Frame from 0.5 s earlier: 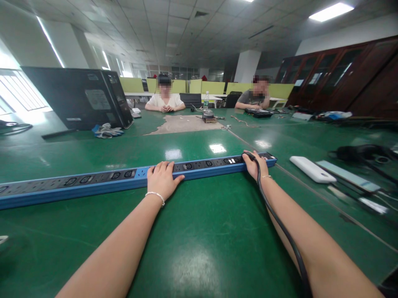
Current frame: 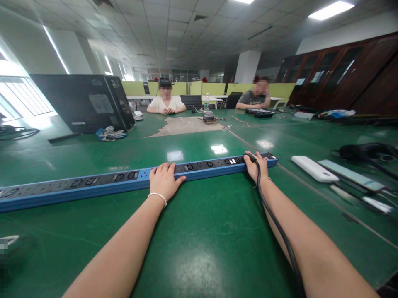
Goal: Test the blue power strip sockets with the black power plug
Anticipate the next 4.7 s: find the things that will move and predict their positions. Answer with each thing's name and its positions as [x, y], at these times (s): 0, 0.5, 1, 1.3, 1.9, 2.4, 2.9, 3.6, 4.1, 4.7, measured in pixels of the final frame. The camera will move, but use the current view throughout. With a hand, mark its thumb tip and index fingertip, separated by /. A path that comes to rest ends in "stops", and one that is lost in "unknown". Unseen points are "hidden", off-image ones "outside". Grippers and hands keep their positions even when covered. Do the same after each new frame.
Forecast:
black power plug with cord: [249, 155] [236, 156] [222, 158] [221, 160] [184, 161] [178, 163] [179, 166] [179, 167] [143, 160] [144, 174]
left hand: [184, 176]/[176, 164] [184, 176]/[176, 165] [184, 176]/[176, 165] [184, 177]/[176, 165] [181, 174]/[172, 165] [174, 170]/[173, 165] [175, 170]/[178, 157] [178, 169]/[182, 162] [147, 163]/[147, 156] [147, 175]/[149, 168]

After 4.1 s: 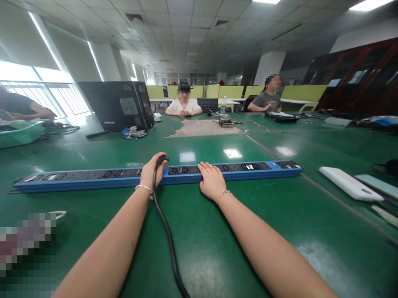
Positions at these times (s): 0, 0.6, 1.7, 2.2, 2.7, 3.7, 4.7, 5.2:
black power plug with cord: [163, 158] [163, 171] [128, 171] [131, 161] [161, 166] [180, 164] [194, 169] [195, 169]
left hand: [167, 162]/[167, 155] [165, 172]/[167, 166] [130, 172]/[132, 167] [134, 164]/[133, 156] [164, 169]/[164, 162] [182, 166]/[181, 158] [193, 169]/[196, 163] [190, 175]/[189, 166]

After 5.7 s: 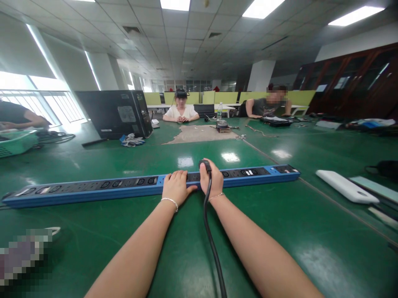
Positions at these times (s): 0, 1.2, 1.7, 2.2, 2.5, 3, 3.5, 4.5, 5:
black power plug with cord: [206, 165] [237, 169] [252, 164] [269, 164] [266, 166] [267, 167] [269, 167] [275, 166] [279, 165]
right hand: [205, 165]/[204, 161] [235, 169]/[234, 166] [253, 164]/[249, 162] [268, 165]/[265, 163] [264, 167]/[262, 165] [265, 169]/[263, 165] unknown

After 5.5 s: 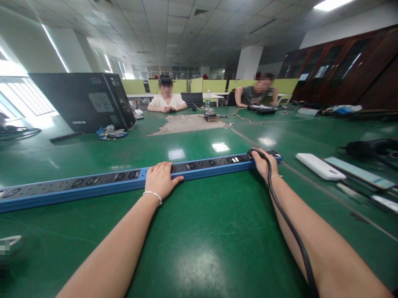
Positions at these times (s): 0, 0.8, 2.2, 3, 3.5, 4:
black power plug with cord: [259, 152] [252, 153] [224, 158] [197, 158] [179, 163] [180, 161]

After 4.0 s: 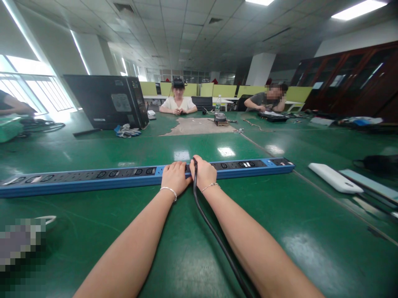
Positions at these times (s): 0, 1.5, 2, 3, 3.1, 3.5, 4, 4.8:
black power plug with cord: [194, 161] [196, 167] [192, 163] [159, 167] [160, 168] [160, 170] [160, 169] [119, 167]
left hand: [190, 174]/[187, 164] [192, 174]/[197, 159] [195, 164]/[196, 158] [162, 169]/[164, 162] [163, 170]/[165, 163] [165, 171]/[166, 164] [164, 171]/[166, 164] [121, 170]/[122, 162]
right hand: [192, 160]/[193, 158] [198, 174]/[195, 162] [203, 177]/[199, 162] [203, 177]/[196, 166] stops

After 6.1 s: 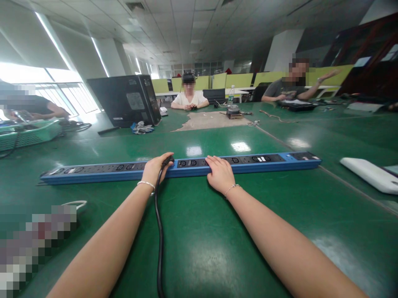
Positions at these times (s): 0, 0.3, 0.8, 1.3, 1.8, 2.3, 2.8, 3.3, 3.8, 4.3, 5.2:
black power plug with cord: [169, 159] [171, 163] [164, 154] [202, 157] [205, 158] [204, 163] [202, 160] [236, 147] [247, 155] [257, 149] [280, 154]
left hand: [172, 162]/[173, 154] [174, 165]/[176, 158] [169, 159]/[168, 151] [206, 159]/[205, 153] [210, 161]/[208, 155] [204, 166]/[202, 154] [199, 165]/[199, 158] [209, 170]/[198, 158] stops
right hand: [211, 172]/[205, 159] [212, 171]/[206, 159] [225, 167]/[223, 155] [224, 167]/[223, 155] [224, 167]/[224, 155] [208, 169]/[202, 155] [201, 162]/[201, 157] [234, 148]/[232, 144] [245, 156]/[242, 151] [259, 150]/[256, 146] [277, 156]/[274, 151]

